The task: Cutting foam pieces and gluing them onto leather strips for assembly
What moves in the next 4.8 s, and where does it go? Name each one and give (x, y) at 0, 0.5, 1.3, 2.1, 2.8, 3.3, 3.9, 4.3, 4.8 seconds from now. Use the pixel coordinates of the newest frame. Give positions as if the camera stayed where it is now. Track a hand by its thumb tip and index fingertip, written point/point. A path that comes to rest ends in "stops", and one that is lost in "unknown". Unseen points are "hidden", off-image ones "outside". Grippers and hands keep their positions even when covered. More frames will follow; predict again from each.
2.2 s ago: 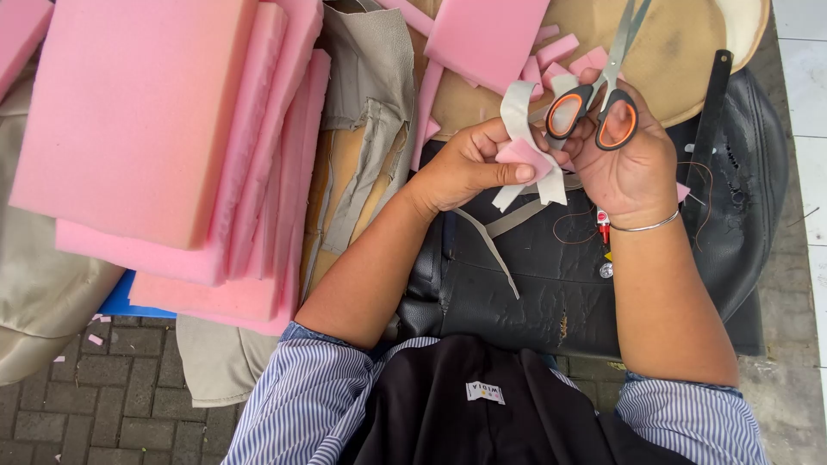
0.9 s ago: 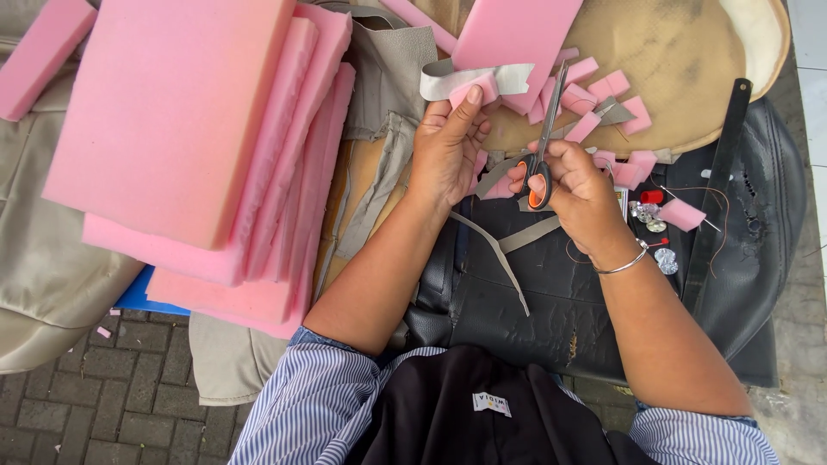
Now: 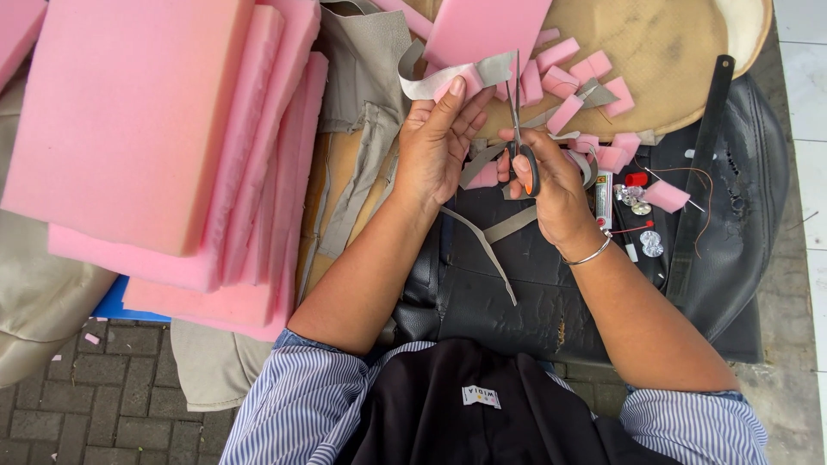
scissors with orange and black handles: (518, 129) (524, 126) (527, 122) (544, 116) (540, 137) (539, 125) stops
small pink foam piece: (457, 85) (468, 91) (473, 93) (480, 96) (479, 106) (515, 145) (534, 139) (531, 138) (507, 121)
short grey leather strip: (455, 78) (465, 86) (470, 88) (480, 91) (486, 98) (517, 134) (524, 140) (523, 139) (507, 116)
left hand: (459, 85)/(456, 83) (470, 90)/(470, 97) (473, 92)/(474, 96) (478, 95)/(479, 98) (491, 103)/(496, 94) (504, 110)/(537, 117) (509, 122)/(536, 128) (523, 139)/(530, 131) (502, 118)/(506, 114)
right hand: (519, 159)/(503, 135) (522, 154)/(510, 132) (525, 150)/(512, 140) (529, 146)/(526, 130) (561, 168)/(547, 147) (522, 151)/(536, 134) (549, 141)/(557, 127) (546, 134)/(550, 124) (513, 155)/(520, 153)

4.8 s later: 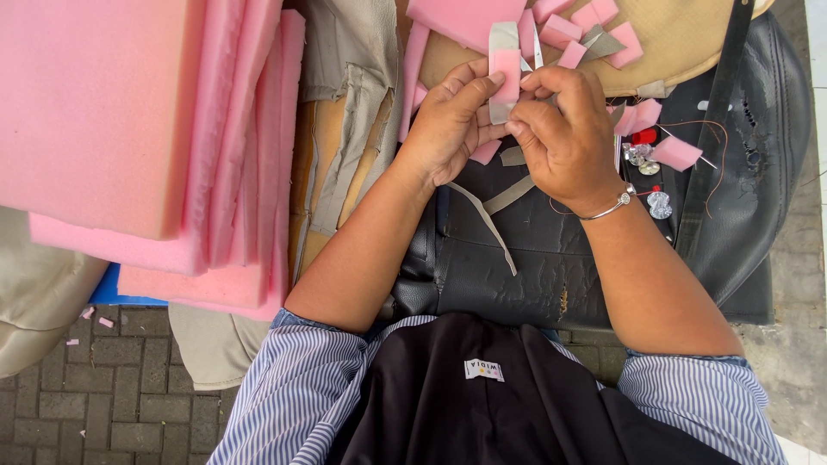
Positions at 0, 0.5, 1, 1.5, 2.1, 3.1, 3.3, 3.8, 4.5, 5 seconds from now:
small pink foam piece: (504, 76) (515, 80) (523, 99) (518, 109) (505, 90) (511, 108) (512, 107) (502, 117) (502, 110) (494, 101)
short grey leather strip: (504, 70) (512, 77) (512, 91) (511, 96) (496, 83) (500, 80) (498, 79) (497, 84) (498, 87) (492, 87)
left hand: (499, 73)/(504, 68) (509, 87)/(521, 68) (503, 78)/(521, 82) (505, 80)/(512, 84) (494, 70)/(498, 71) (495, 78)/(496, 89) (497, 81)/(505, 85) (494, 75)/(502, 87) (503, 95)/(515, 79) (496, 83)/(506, 70)
right hand: (511, 113)/(519, 111) (520, 113)/(530, 109) (530, 105)/(529, 73) (525, 109)/(522, 85) (511, 124)/(516, 116) (508, 128)/(519, 110) (507, 128)/(521, 107) (495, 136)/(513, 115) (514, 123)/(523, 127) (495, 147)/(516, 101)

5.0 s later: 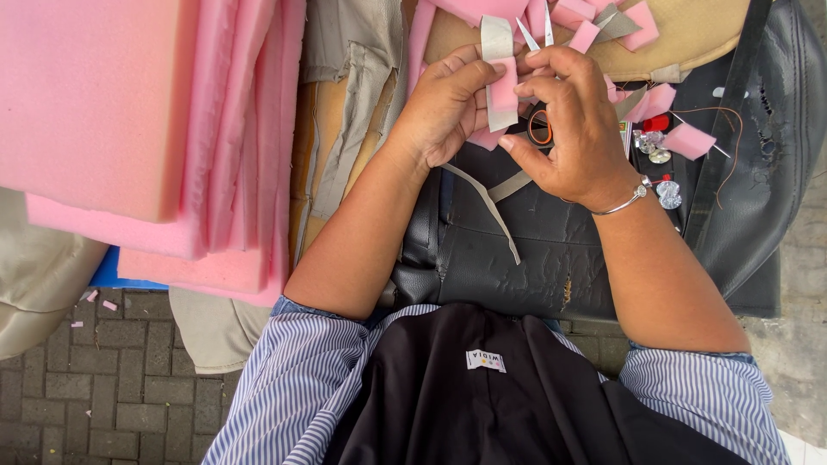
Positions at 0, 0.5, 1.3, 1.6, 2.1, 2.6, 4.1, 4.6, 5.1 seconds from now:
small pink foam piece: (501, 84) (510, 87) (504, 89) (506, 90) (509, 93) (495, 78) (484, 48) (490, 55) (488, 55)
short grey leather strip: (499, 70) (501, 74) (501, 66) (503, 66) (508, 66) (489, 52) (478, 41) stops
white glue tube with red nozzle: (625, 139) (625, 139) (625, 139) (625, 139) (625, 139) (625, 139) (555, 65) (541, 81) (538, 83)
left hand: (503, 65)/(514, 52) (496, 60)/(498, 68) (509, 77)/(517, 61) (512, 79)/(518, 57) (514, 91)/(525, 60) (502, 76)/(510, 44) (489, 47)/(492, 13) (494, 51)/(497, 19) (493, 53)/(495, 16)
right hand: (502, 133)/(524, 84) (514, 104)/(520, 92) (513, 108)/(525, 111) (514, 107)/(527, 107) (515, 110)/(530, 93) (641, 65)/(641, 52) (522, 76)/(542, 62) (507, 83)/(524, 76) (506, 83)/(522, 76)

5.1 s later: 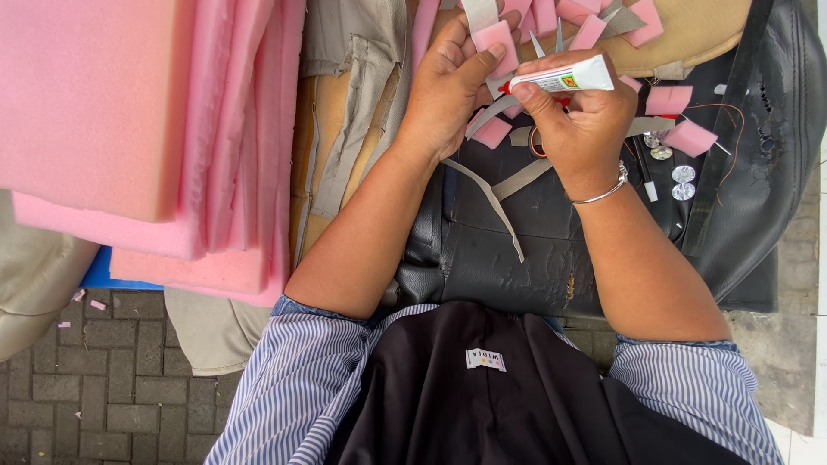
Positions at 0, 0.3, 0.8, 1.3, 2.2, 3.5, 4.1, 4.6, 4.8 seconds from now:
small pink foam piece: (495, 49) (494, 48) (490, 45) (489, 43) (488, 43) (496, 54) (499, 54) (504, 62) (503, 64)
white glue tube with red nozzle: (560, 78) (567, 74) (562, 66) (560, 75) (582, 63) (665, 62) (653, 118) stops
left hand: (501, 47)/(502, 8) (500, 44)/(501, 8) (496, 40)/(494, 0) (496, 39)/(493, 1) (494, 40)/(491, 0) (498, 47)/(502, 31) (498, 45)/(510, 32) (506, 55)/(508, 36) (507, 61)/(510, 40)
right hand: (516, 77)/(532, 70) (522, 74)/(544, 67) (537, 69)/(551, 37) (553, 69)/(549, 66) (581, 58)/(567, 61) (676, 46)/(673, 23) (520, 95)/(528, 78) (529, 74)/(537, 78) (528, 76)/(538, 81)

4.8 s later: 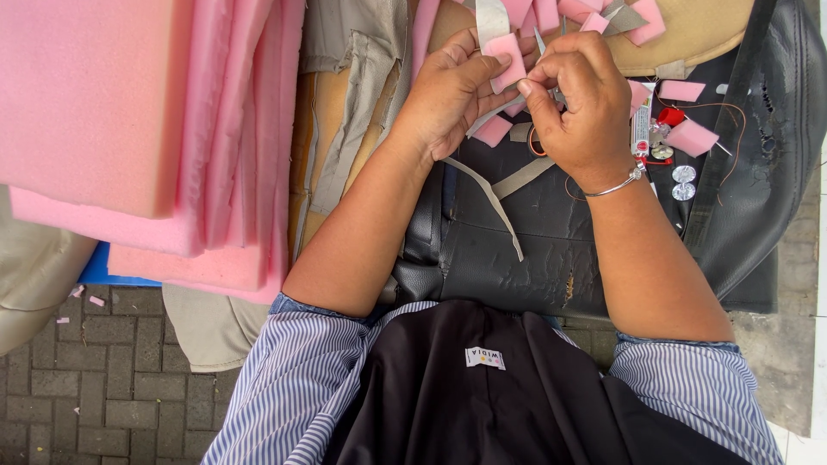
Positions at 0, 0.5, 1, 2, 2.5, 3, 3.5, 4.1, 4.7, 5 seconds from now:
small pink foam piece: (504, 62) (517, 60) (520, 60) (530, 90) (526, 79) (518, 78) (519, 75) (523, 90) stops
short grey leather strip: (495, 37) (510, 36) (517, 33) (522, 53) (519, 50) (512, 51) (515, 49) (527, 50) (554, 49) (552, 48)
left hand: (508, 59)/(511, 38) (523, 71)/(519, 59) (529, 89)/(531, 59) (536, 120)/(533, 99) (534, 118)/(540, 75) (522, 76)/(530, 70) (532, 94)/(532, 79) (532, 120)/(539, 75) (538, 78)/(546, 70) (529, 80)/(539, 70)
right hand: (529, 75)/(539, 80) (538, 78)/(534, 73) (540, 77)/(533, 69) (539, 79)/(532, 67) (540, 106)/(543, 75) (530, 92)/(545, 92) (528, 91)/(543, 80) (555, 67)/(559, 47) (541, 70)/(556, 80) (539, 75)/(549, 85)

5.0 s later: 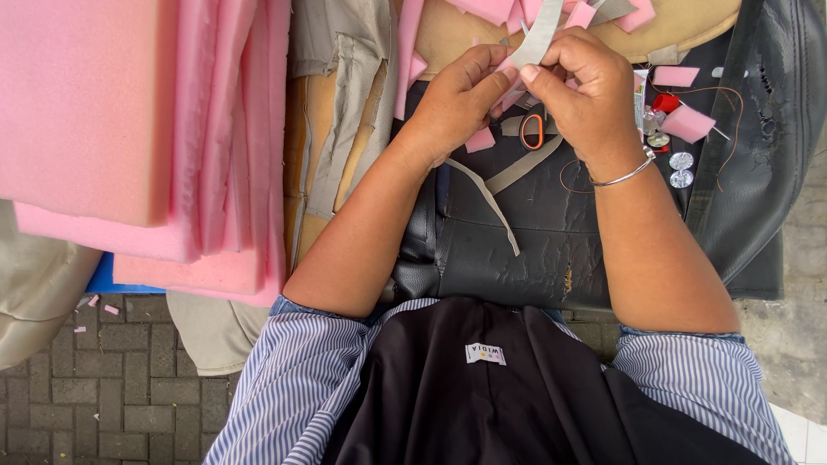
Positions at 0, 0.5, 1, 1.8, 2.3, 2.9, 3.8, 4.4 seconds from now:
scissors with orange and black handles: (544, 76) (548, 79) (536, 72) (553, 65) (514, 61) stops
small pink foam piece: (512, 79) (487, 47) (480, 45) (459, 39) (471, 38) (472, 44) (483, 54) (489, 60)
short grey leather strip: (536, 40) (505, 20) (500, 13) (474, 8) (492, 20) (492, 24) (504, 33) (500, 36)
left hand: (514, 73)/(525, 63) (490, 40)/(499, 28) (485, 37)/(494, 24) (467, 29)/(471, 31) (473, 35)/(462, 4) (476, 39)/outside (491, 54)/outside (496, 60)/outside
right hand: (525, 68)/(534, 77) (531, 142)/(571, 93) (554, 122)/(553, 91) (568, 95)/(558, 58) (531, 99)/(519, 60) (522, 89)/(509, 56) (523, 92)/(514, 59) (519, 96)/(512, 65)

